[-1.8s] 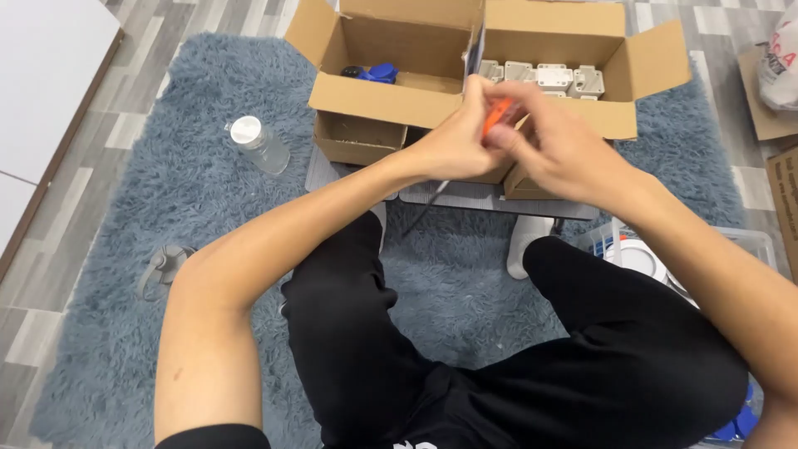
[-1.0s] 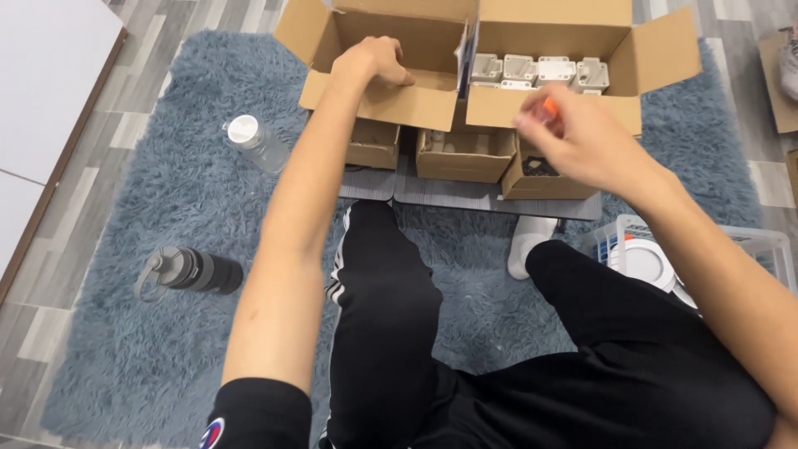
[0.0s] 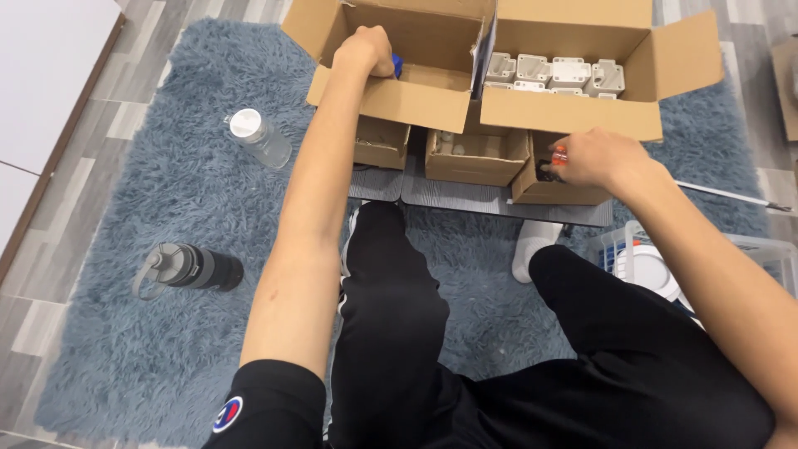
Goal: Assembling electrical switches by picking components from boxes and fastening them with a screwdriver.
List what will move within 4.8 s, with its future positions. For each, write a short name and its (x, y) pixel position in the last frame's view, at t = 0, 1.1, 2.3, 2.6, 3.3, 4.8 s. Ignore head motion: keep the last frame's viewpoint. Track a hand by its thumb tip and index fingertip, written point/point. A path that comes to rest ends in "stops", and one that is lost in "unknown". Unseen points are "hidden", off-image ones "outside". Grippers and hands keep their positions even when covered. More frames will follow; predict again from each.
orange-handled screwdriver: (559, 157) (544, 154) (787, 87) (706, 129) (667, 144) (659, 143)
blue and black socket: (394, 65) (395, 49) (545, 134) (487, 97) (545, 147) (549, 141)
black rubber gasket: hidden hidden (641, 87) (595, 129) (549, 146) (545, 140)
left hand: (381, 77)/(379, 61) (411, 48)/(380, 42) (565, 104)/(553, 100) (477, 53)/(489, 54) (541, 112)/(590, 85) (542, 120)/(587, 77)
right hand: (557, 167)/(561, 155) (555, 175)/(562, 168) (686, 69)/(710, 1) (623, 127)/(626, 106) (581, 139)/(590, 122) (587, 126)/(601, 102)

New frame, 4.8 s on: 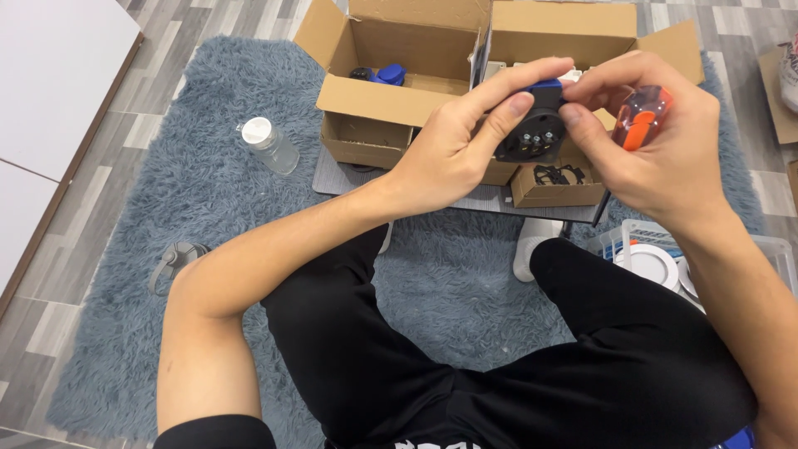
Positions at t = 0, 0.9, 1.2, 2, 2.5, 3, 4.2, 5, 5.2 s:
orange-handled screwdriver: (637, 127) (605, 188) (600, 192) (598, 188) (635, 165) (647, 137) (655, 144) stops
blue and black socket: (531, 123) (521, 110) (523, 108) (523, 108) (538, 107) (541, 120) (553, 117) (568, 110) (563, 114)
black rubber gasket: (531, 127) (521, 113) (523, 111) (523, 110) (538, 109) (544, 122) (555, 119) (571, 112) (566, 115)
left hand: (525, 106)/(564, 66) (500, 72)/(542, 49) (498, 72)/(544, 49) (497, 73)/(544, 45) (499, 165)/(543, 35) (508, 165)/(558, 55) (499, 162)/(569, 55) (530, 124)/(553, 95) (534, 124)/(549, 103)
right hand: (571, 115)/(581, 92) (538, 148)/(550, 130) (547, 134)/(546, 136) (571, 141)/(549, 140) (561, 152)/(571, 143) (583, 116)/(590, 95) (596, 119)/(620, 94) (608, 116)/(634, 91) (602, 122)/(627, 97)

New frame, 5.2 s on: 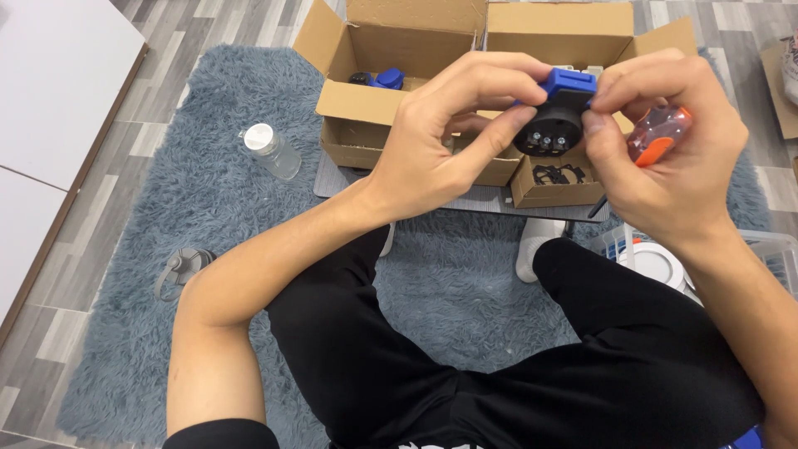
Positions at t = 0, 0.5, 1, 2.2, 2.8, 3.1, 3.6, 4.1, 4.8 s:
orange-handled screwdriver: (651, 142) (641, 147) (658, 141) (651, 130) (643, 144) (692, 236) (616, 373) (459, 355) (471, 357)
blue and black socket: (554, 114) (548, 121) (557, 121) (539, 113) (518, 162) (413, 216) (371, 297) (357, 250) (431, 259)
black rubber gasket: (556, 115) (550, 121) (560, 121) (539, 115) (521, 162) (413, 219) (370, 298) (356, 250) hidden
left hand: (524, 124)/(537, 103) (518, 125)/(521, 112) (533, 179)/(545, 93) (514, 165)/(520, 84) (511, 210)/(501, 135) (426, 263)/(386, 193) (384, 336)/(350, 266) (372, 283)/(341, 231) (437, 281)/(429, 226)
right hand: (594, 120)/(617, 95) (585, 127)/(603, 107) (603, 118)/(628, 91) (581, 115)/(593, 87) (581, 139)/(579, 116) (623, 238)/(624, 220) (607, 400)/(562, 337) (483, 348)/(485, 348) (482, 313)/(482, 299)

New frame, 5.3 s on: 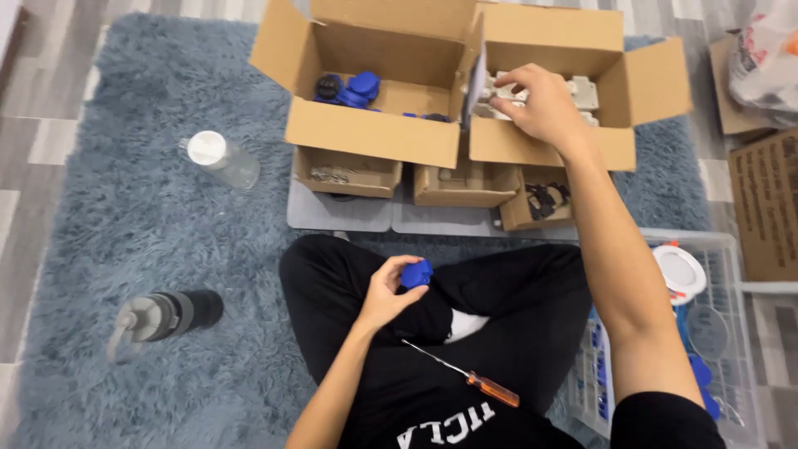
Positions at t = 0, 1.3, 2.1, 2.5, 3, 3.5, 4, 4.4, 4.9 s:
blue and black socket: (415, 274) (423, 280) (441, 279) (437, 279) (443, 279) (446, 274) (459, 292) (462, 301) (436, 304)
white plastic housing: (505, 92) (546, 142) (529, 220) (586, 208) (564, 200) (480, 279) (477, 288) (477, 295) (450, 291)
small cardboard box of black gaskets: (546, 200) (546, 200) (590, 207) (597, 194) (575, 192) stops
left hand: (430, 291)/(419, 260) (432, 296)/(427, 267) (448, 301)/(441, 264) (447, 292)/(436, 265) (450, 300)/(443, 269) (455, 301)/(444, 256) (467, 320)/(464, 275) (472, 330)/(468, 284) (447, 310)/(453, 270)
right hand: (497, 103)/(499, 86) (576, 145)/(575, 115) (546, 229)/(550, 226) (604, 207)/(601, 208) (580, 201)/(576, 199) (483, 301)/(483, 295) (469, 313)/(486, 283) (470, 319)/(488, 292) (450, 326)/(466, 310)

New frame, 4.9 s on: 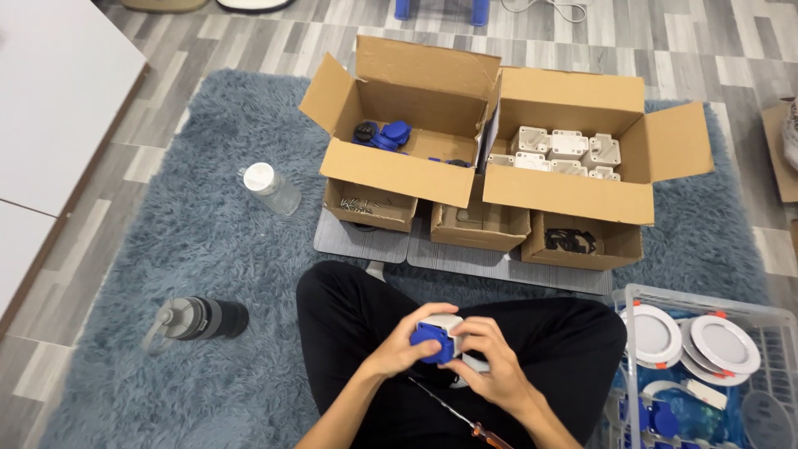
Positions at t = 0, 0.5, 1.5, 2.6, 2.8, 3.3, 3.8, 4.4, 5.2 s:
blue and black socket: (431, 342) (416, 324) (405, 314) (409, 322) (409, 324) (405, 338) (413, 346) stops
white plastic housing: (446, 331) (431, 317) (423, 308) (421, 314) (422, 316) (423, 329) (432, 337) stops
left hand: (440, 349)/(453, 310) (431, 326)/(433, 305) (414, 316)/(420, 296) (421, 320)/(425, 306) (425, 327)/(426, 309) (416, 339)/(417, 317) (427, 356)/(428, 326) (428, 351)/(429, 321) (434, 355)/(432, 322)
right hand: (444, 367)/(459, 352) (467, 233)/(476, 221) (468, 218)/(468, 208) (419, 334)/(416, 315) (417, 337)/(416, 318) (456, 340)/(446, 307) (455, 350)/(454, 336) (450, 357)/(449, 344) (451, 359)/(450, 342)

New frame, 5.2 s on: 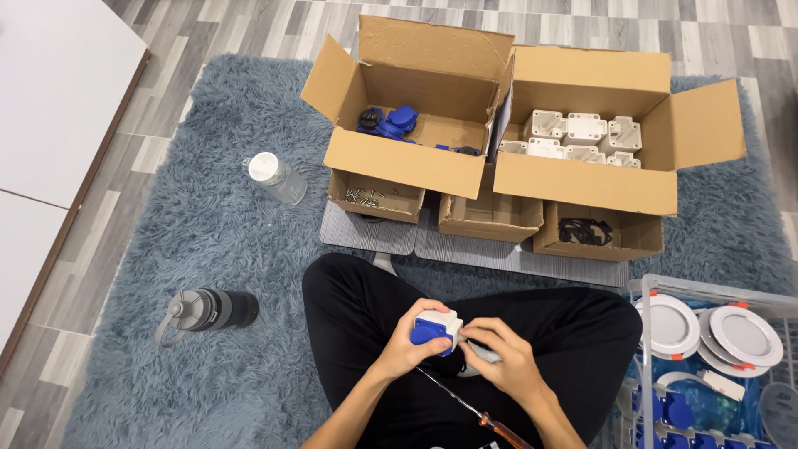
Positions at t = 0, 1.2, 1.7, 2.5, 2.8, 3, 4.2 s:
orange-handled screwdriver: (483, 417) (483, 417) (483, 417) (480, 412) (491, 399) (535, 366) (436, 199)
blue and black socket: (430, 335) (462, 353) (481, 349) (454, 251) (456, 249) (461, 246) (463, 238)
white plastic housing: (445, 326) (462, 329) (488, 332) (453, 259) (453, 258) (457, 254) (453, 244)
left hand: (447, 345)/(445, 312) (484, 365)/(469, 317) (498, 370)/(495, 321) (471, 278)/(450, 236) (473, 276)/(451, 233) (469, 271)/(447, 230) (456, 260)/(435, 232)
right hand: (464, 349)/(463, 332) (486, 326)/(476, 337) (509, 326)/(503, 360) (499, 428)/(495, 417) (514, 416)/(501, 402) (562, 390)/(550, 368) (448, 209)/(463, 201)

